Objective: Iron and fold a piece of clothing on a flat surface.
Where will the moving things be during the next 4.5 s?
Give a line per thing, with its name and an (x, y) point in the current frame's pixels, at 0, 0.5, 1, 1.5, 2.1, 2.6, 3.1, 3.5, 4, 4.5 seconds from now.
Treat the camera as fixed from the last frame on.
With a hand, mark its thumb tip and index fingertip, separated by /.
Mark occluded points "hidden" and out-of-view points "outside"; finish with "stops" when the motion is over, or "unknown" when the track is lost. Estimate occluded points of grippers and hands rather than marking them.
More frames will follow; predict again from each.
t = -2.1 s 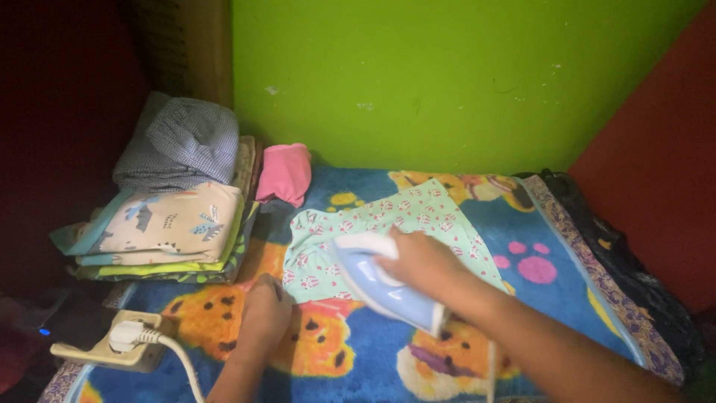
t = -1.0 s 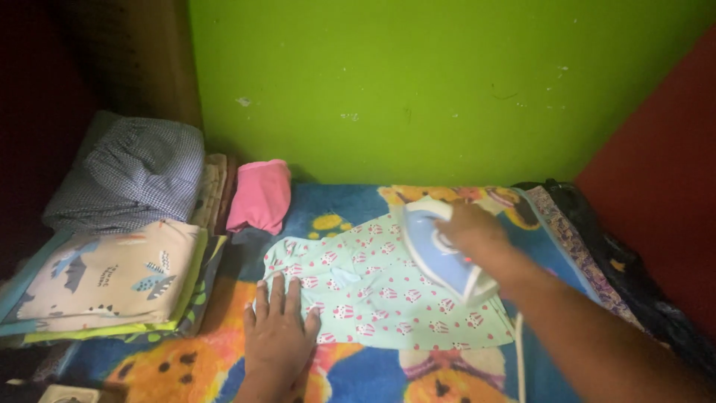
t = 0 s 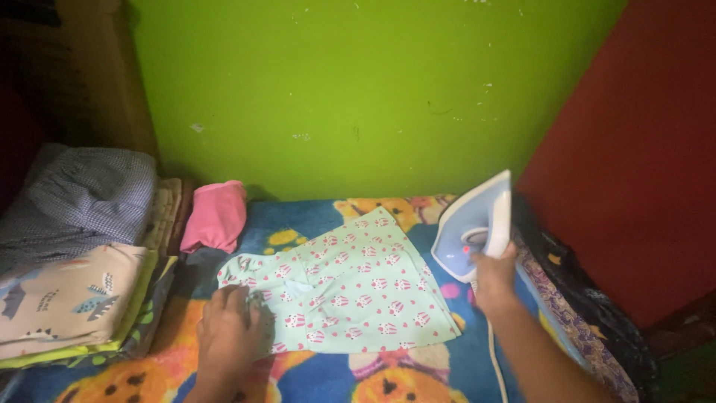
mint green bunny-print garment: (341, 287) (339, 287) (335, 288) (333, 289) (339, 308) (333, 315) (332, 312) (332, 315) (326, 318) (333, 318)
left hand: (257, 306)/(244, 289) (240, 297)/(218, 284) (228, 300)/(226, 297) (219, 282)/(245, 297) (248, 307)/(245, 297) (250, 316)/(239, 303) (248, 333)/(238, 303) (240, 325)/(236, 305) (246, 330)/(232, 303) (244, 322)/(224, 341)
right hand: (472, 256)/(491, 239) (467, 283)/(489, 277) (394, 247)/(397, 234) (398, 249)/(399, 245) (427, 286)/(429, 282) (421, 279)/(423, 258) (389, 295)/(402, 268) (418, 312)/(390, 291) (424, 306)/(430, 289) (475, 255)/(487, 247)

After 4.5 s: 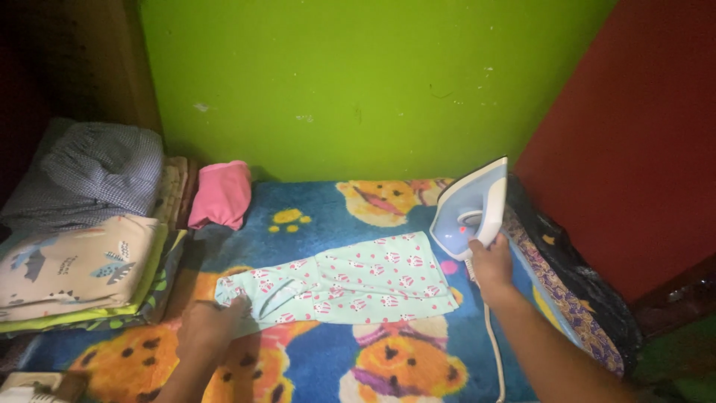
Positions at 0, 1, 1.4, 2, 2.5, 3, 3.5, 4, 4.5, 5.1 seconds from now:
blue and white iron: (471, 213) (424, 280) (359, 278) (420, 269) (336, 272) (302, 306) (338, 273) (398, 274) (413, 270) (455, 233)
mint green bunny-print garment: (338, 285) (308, 290) (308, 290) (308, 290) (308, 290) (308, 290) (308, 290) (308, 290) (320, 286) (343, 280)
left hand: (247, 302)/(227, 321) (239, 301)/(228, 314) (240, 301)/(233, 318) (238, 304)/(235, 315) (238, 301)/(240, 316) (236, 303)/(236, 318) (236, 303)/(231, 317) (239, 303)/(242, 328) (249, 313)/(260, 314) (248, 296)/(259, 299)
right hand: (470, 239)/(482, 232) (430, 265)/(436, 240) (351, 263)/(359, 259) (408, 240)/(418, 244) (333, 230)/(338, 247) (277, 272)/(279, 248) (329, 233)/(338, 213) (389, 233)/(394, 218) (402, 240)/(406, 217) (454, 235)/(456, 224)

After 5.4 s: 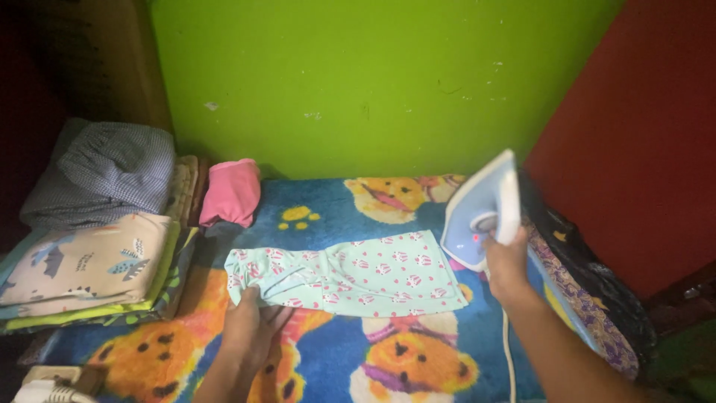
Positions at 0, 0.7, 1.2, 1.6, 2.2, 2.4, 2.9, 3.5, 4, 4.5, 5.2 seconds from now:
blue and white iron: (481, 215) (485, 232) stops
mint green bunny-print garment: (345, 278) (297, 287) (276, 287) (339, 281) (348, 282) (350, 282) (353, 294) (329, 277) (302, 298) (257, 229) outside
left hand: (255, 288)/(261, 283) (215, 285)/(214, 274) (232, 260)/(232, 245) (315, 270)/(321, 275) (344, 310)/(323, 271) (340, 302)/(333, 263) (293, 281)/(298, 280) (290, 262)/(320, 274) (303, 282)/(309, 290) (254, 235)/(275, 222) outside/(1, 229)
right hand: (481, 240)/(498, 226) (429, 267)/(447, 249) (314, 305)/(314, 274) (404, 245)/(355, 243) (386, 253)/(380, 252) (371, 265)/(391, 250) (379, 272)/(399, 271) (352, 238)/(349, 221) (323, 263)/(323, 228) (349, 222)/(333, 246) (169, 219)/(166, 192)

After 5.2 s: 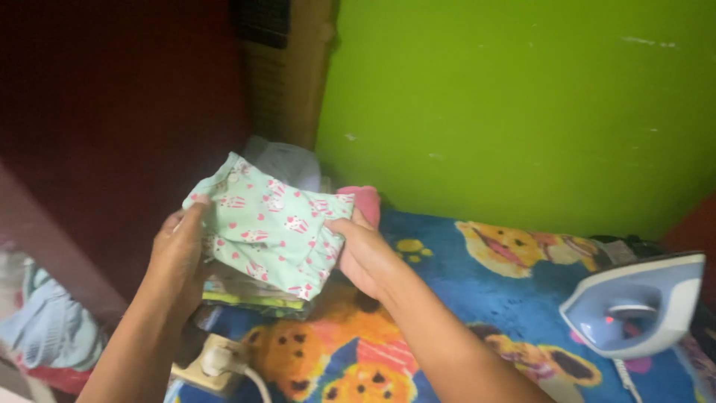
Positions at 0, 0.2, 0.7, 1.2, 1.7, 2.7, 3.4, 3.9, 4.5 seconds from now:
mint green bunny-print garment: (271, 229) (267, 252) (272, 256) (259, 259) stops
left hand: (204, 199)/(210, 208) (213, 225)/(167, 201) (268, 246)/(254, 221) (267, 243)/(248, 216) (381, 216)/(346, 173) unknown
right hand: (328, 224)/(325, 199) (306, 243)/(318, 216) (313, 245)/(342, 210) (298, 250)/(312, 221) (462, 226)/(485, 191) unknown

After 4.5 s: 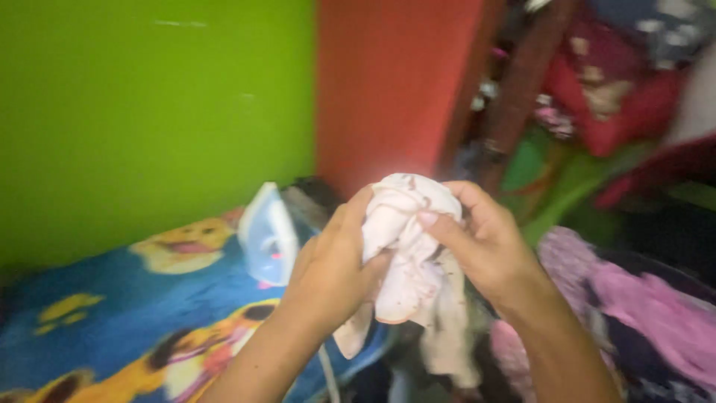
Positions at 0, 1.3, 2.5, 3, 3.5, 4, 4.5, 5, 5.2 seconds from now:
blue and white iron: (268, 236) (265, 217) (283, 198) stops
pale pink dotted garment: (408, 249) (177, 308) (191, 288) (179, 303) (171, 315) (164, 314) (152, 323) (86, 271) (91, 271)
left hand: (387, 257)/(367, 188) (189, 313)/(172, 295) (166, 301)/(146, 284) (102, 353)/(106, 329) (103, 323)/(104, 310) (99, 353)/(87, 353) (87, 339)/(29, 361) (21, 326)/outside (12, 328)/outside
right hand: (424, 220)/(420, 203) (287, 220)/(311, 195) (297, 201)/(320, 186) (226, 273)/(238, 240) (214, 268)/(214, 262) (257, 270)/(250, 262) (199, 302)/(225, 236) (149, 237)/(157, 219) (132, 227)/(161, 182)

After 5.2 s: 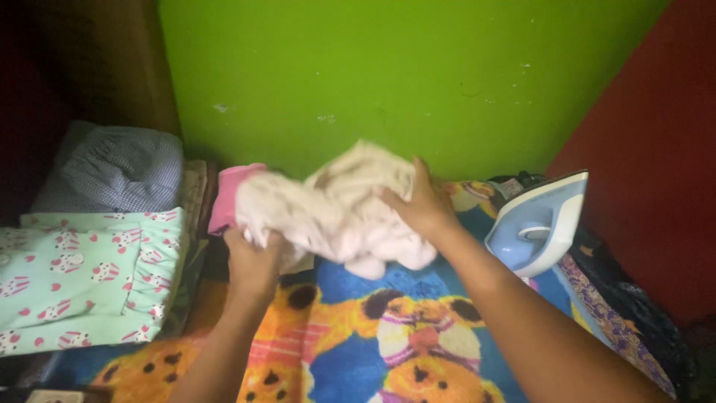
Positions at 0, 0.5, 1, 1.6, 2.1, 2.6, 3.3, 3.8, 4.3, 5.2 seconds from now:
pale pink dotted garment: (336, 213) (348, 259) (344, 271) (351, 288) (356, 303) (353, 272) (337, 266) (330, 275) (341, 289) (339, 279)
left hand: (274, 234)/(251, 227) (245, 281)/(227, 270) (278, 284)/(270, 261) (256, 260)/(254, 279) (281, 278)/(272, 257) (329, 284)/(303, 265) (304, 299)/(300, 276) (279, 336)/(285, 334) (308, 310)/(303, 302) (350, 311)/(350, 313)
right hand: (380, 190)/(413, 155) (415, 274)/(422, 262) (404, 296)/(403, 268) (399, 234)/(395, 222) (361, 263)/(361, 265) (404, 259)/(403, 256) (391, 285)/(389, 259) (402, 293)/(386, 286) (392, 304)/(391, 299) (373, 310)/(371, 307)

